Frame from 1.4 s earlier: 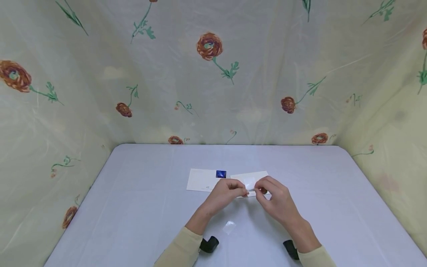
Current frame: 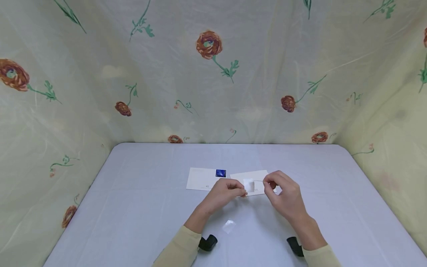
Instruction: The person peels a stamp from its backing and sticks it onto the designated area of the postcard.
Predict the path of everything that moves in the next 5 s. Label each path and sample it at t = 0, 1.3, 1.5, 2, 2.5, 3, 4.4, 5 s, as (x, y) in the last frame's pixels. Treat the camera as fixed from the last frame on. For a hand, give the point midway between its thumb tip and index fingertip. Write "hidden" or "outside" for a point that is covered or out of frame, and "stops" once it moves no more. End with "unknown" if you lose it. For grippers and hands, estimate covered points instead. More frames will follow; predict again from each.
orange and blue stamp: (248, 186) (242, 177) (241, 176) (243, 177) (243, 177) (245, 177) (250, 182) (252, 185)
translucent stamp backing: (258, 187) (247, 218) (248, 224) (248, 229) stops
left hand: (252, 188) (246, 180) (246, 180) (248, 180) (248, 181) (250, 180) (255, 184) (256, 184)
right hand: (269, 180) (257, 209) (256, 216) (254, 222) (254, 218) (261, 185) stops

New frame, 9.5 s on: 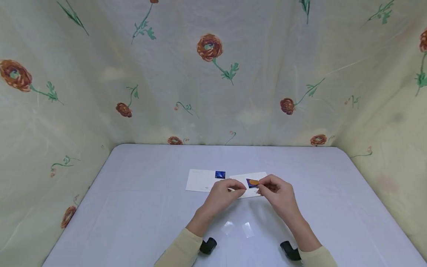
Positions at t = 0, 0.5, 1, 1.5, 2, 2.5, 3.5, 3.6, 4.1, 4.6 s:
orange and blue stamp: (253, 183) (257, 181) (259, 180) (263, 178) (269, 176) (269, 178) (267, 176) stops
right hand: (263, 181) (268, 178) (270, 178) (274, 175) (279, 174) (280, 176) (277, 172) (276, 172) (274, 169) (273, 169)

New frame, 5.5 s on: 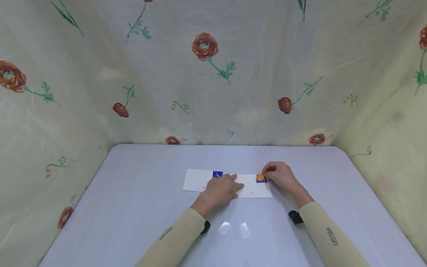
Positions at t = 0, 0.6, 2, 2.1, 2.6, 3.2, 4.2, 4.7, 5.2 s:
right hand: (267, 171) (268, 171) (266, 172) (266, 172) (267, 171) (268, 173) (271, 172) (270, 177) (271, 179)

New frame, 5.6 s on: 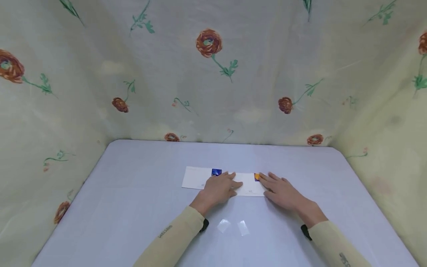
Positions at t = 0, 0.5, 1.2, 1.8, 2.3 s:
right hand: (267, 181) (261, 180) (259, 180) (257, 181) (261, 182)

